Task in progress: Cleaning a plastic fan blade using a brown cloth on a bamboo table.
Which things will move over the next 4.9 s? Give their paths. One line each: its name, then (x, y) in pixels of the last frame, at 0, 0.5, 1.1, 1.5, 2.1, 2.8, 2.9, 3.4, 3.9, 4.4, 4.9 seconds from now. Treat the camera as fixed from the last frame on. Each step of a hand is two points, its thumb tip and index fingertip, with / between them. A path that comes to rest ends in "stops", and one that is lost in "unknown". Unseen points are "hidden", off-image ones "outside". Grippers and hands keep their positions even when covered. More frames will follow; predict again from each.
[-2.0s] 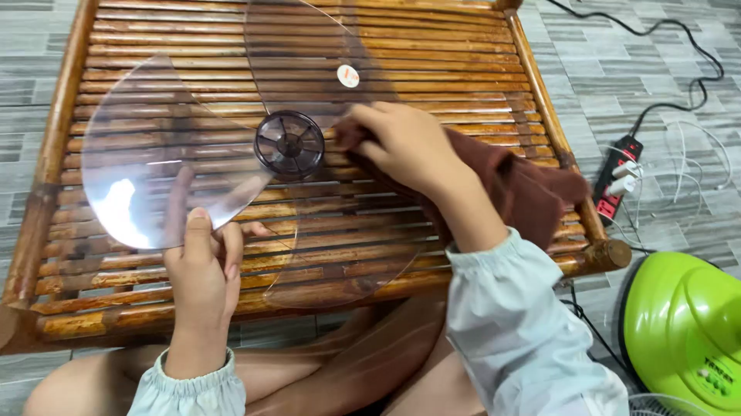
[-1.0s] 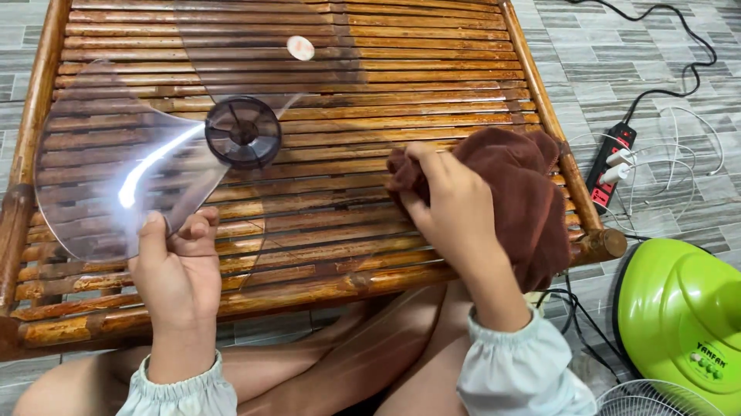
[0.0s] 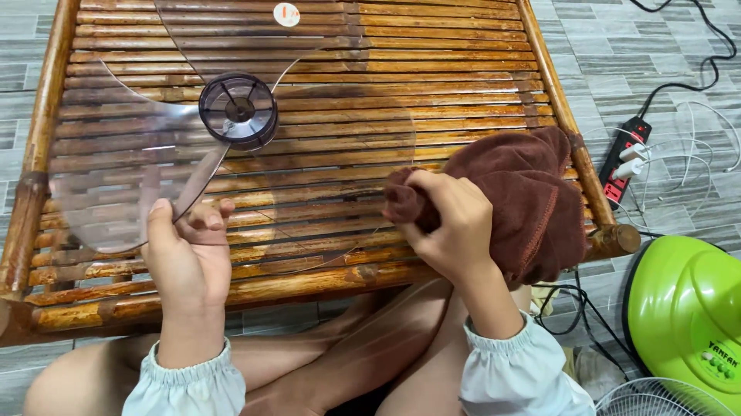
clear plastic fan blade: (239, 110) (234, 105) (230, 109) (219, 110) (241, 98) (237, 108) (235, 108) (237, 111) (247, 115) (253, 117) (257, 119)
brown cloth: (509, 202) (492, 206) (427, 228) (410, 239) (410, 184) (411, 182) (411, 182) (414, 181) (426, 209) (447, 206) (501, 193)
left hand: (155, 201)/(157, 176) (156, 201)/(156, 161) (162, 202)/(156, 163) (162, 203)/(148, 162) (171, 195)/(224, 244) (173, 201)/(156, 156) (173, 200)/(161, 155) (164, 200)/(162, 158) (171, 199)/(166, 151) (175, 201)/(168, 156) (182, 202)/(168, 155)
right hand: (391, 206)/(401, 182) (379, 228)/(388, 205) (292, 281)/(282, 276) (278, 301)/(261, 265) (253, 155)/(250, 152) (280, 190)/(275, 172) (278, 196)/(272, 178) (297, 190)/(286, 174) (305, 241)/(270, 233) (332, 209)/(306, 193) (399, 151)/(389, 129)

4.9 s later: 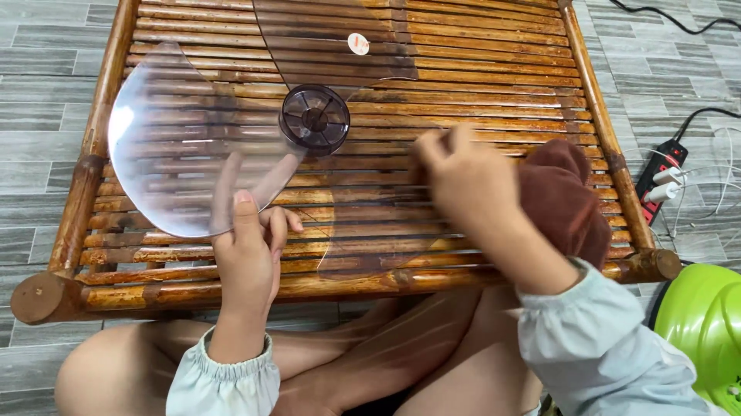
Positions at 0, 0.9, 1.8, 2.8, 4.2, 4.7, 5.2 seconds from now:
brown cloth: (544, 202) (483, 191) (479, 179) (494, 182) (479, 213) (472, 233) (544, 213)
right hand: (442, 156)/(434, 134) (359, 171)/(352, 138) (341, 138)/(349, 139) (358, 135)/(364, 124) (343, 237)/(343, 225) (319, 273)/(328, 268) (423, 261)/(413, 244)

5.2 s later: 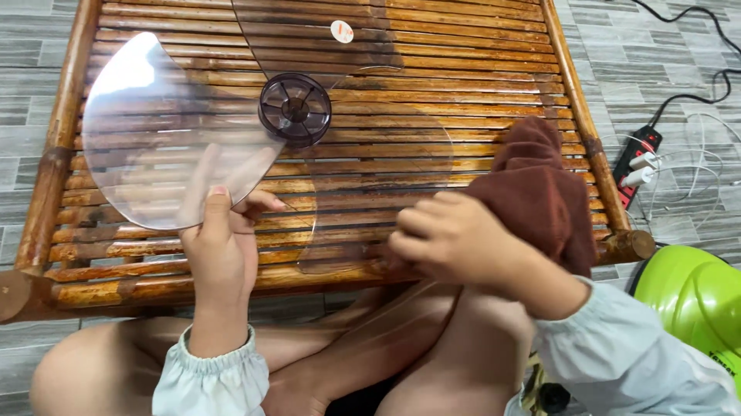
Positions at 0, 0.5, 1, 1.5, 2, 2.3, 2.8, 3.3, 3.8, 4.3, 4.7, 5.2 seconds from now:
clear plastic fan blade: (294, 109) (300, 109) (303, 107) (303, 110) (304, 107) (300, 107) (325, 119) (334, 107) (330, 124) (300, 124) (298, 119) (293, 109)
brown cloth: (523, 202) (549, 198) (510, 196) (499, 211) (513, 159) (491, 143) (518, 164) (519, 179) (513, 158) (517, 175) (492, 184) (472, 179)
left hand: (224, 189)/(215, 145) (225, 186)/(219, 143) (228, 185)/(225, 143) (226, 185)/(221, 142) (235, 184)/(225, 137) (226, 187)/(219, 141) (234, 207)/(229, 162) (401, 264)/(381, 195) (282, 263)/(297, 248) (119, 231)/(87, 200) (180, 235)/(92, 172) (194, 230)/(79, 173)
right hand: (406, 253)/(395, 236) (424, 228)/(424, 220) (376, 231)/(368, 220) (362, 252)/(357, 242) (376, 117)/(382, 105) (362, 116)/(368, 82) (399, 132)/(404, 122) (393, 159)/(400, 148) (499, 89)/(514, 61) (393, 156)/(386, 114) (351, 172)/(348, 153) (316, 188)/(322, 178)

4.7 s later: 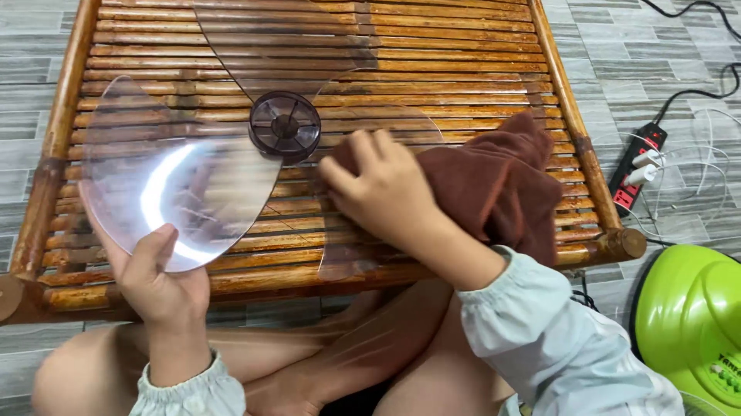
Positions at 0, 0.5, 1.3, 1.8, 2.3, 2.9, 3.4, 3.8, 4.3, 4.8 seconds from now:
clear plastic fan blade: (285, 126) (278, 117) (279, 116) (284, 118) (288, 122) (291, 121) (303, 117) (299, 113) (307, 110) (313, 115)
brown cloth: (475, 187) (454, 183) (478, 172) (492, 168) (468, 195) (479, 177) (466, 166) (372, 181) (376, 171) (371, 187)
left hand: (168, 239)/(88, 180) (180, 234)/(75, 182) (182, 232)/(77, 175) (189, 235)/(82, 184) (183, 230)/(87, 176) (185, 229)/(88, 176) (202, 230)/(160, 205) (214, 230)/(158, 209) (222, 232)/(165, 209) (217, 232)/(168, 207)
right hand: (335, 177)/(331, 159) (300, 193)/(305, 183) (356, 137)/(351, 112) (378, 138)/(370, 111) (338, 239)/(326, 218) (361, 172)/(350, 147) (336, 160)/(334, 122) (203, 172)/(195, 146) (225, 136)/(230, 130) (196, 207)/(203, 196)

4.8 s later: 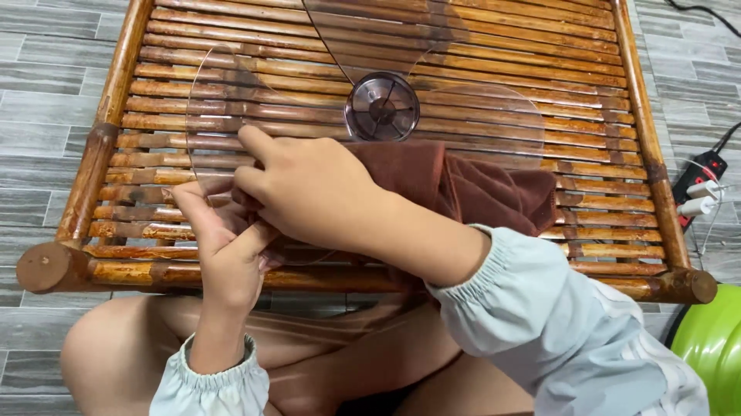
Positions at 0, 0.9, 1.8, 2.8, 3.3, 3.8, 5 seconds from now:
clear plastic fan blade: (382, 109) (385, 108) (394, 114) (385, 110) (391, 109) (396, 129) (407, 128)
brown cloth: (434, 191) (440, 174) (413, 168) (393, 140) (417, 169) (461, 224) (573, 227)
left hand: (271, 221)/(226, 190) (278, 223)/(227, 195) (284, 225)/(231, 192) (280, 216)/(228, 186) (249, 213)/(226, 181) (263, 197)/(238, 187) (266, 201)/(247, 191)
right hand: (254, 193)/(261, 183) (272, 126)/(275, 110) (226, 115)/(232, 90) (220, 109)/(217, 84) (248, 177)/(234, 159) (303, 283)/(303, 268) (424, 208)/(414, 187)

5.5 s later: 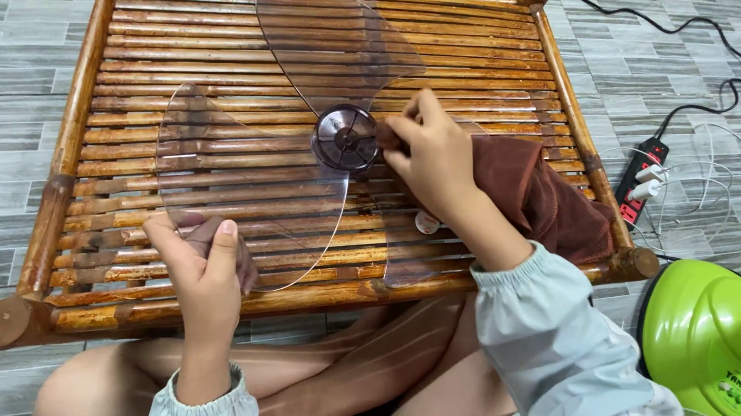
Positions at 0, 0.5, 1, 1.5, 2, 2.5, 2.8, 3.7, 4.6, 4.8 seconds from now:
brown cloth: (521, 196) (518, 196) (508, 214) (507, 213) (524, 205) (533, 193) (516, 214) (528, 226) (532, 231) (529, 235)
left hand: (230, 226)/(199, 224) (234, 226)/(205, 227) (238, 226)/(204, 229) (220, 224)/(205, 222) (221, 222)/(205, 220) (216, 223)/(200, 221) (209, 224)/(195, 218) (221, 219)/(195, 221) (351, 180)/(355, 144) (342, 159)/(345, 138)
right hand: (390, 145)/(388, 127) (389, 137)/(389, 123) (379, 185)/(378, 166) (357, 189)/(354, 183) (402, 196)/(383, 169) (401, 136)/(397, 113) (377, 239)/(368, 216) (398, 275)/(387, 256) (393, 278)/(385, 257) (397, 274)/(393, 251)

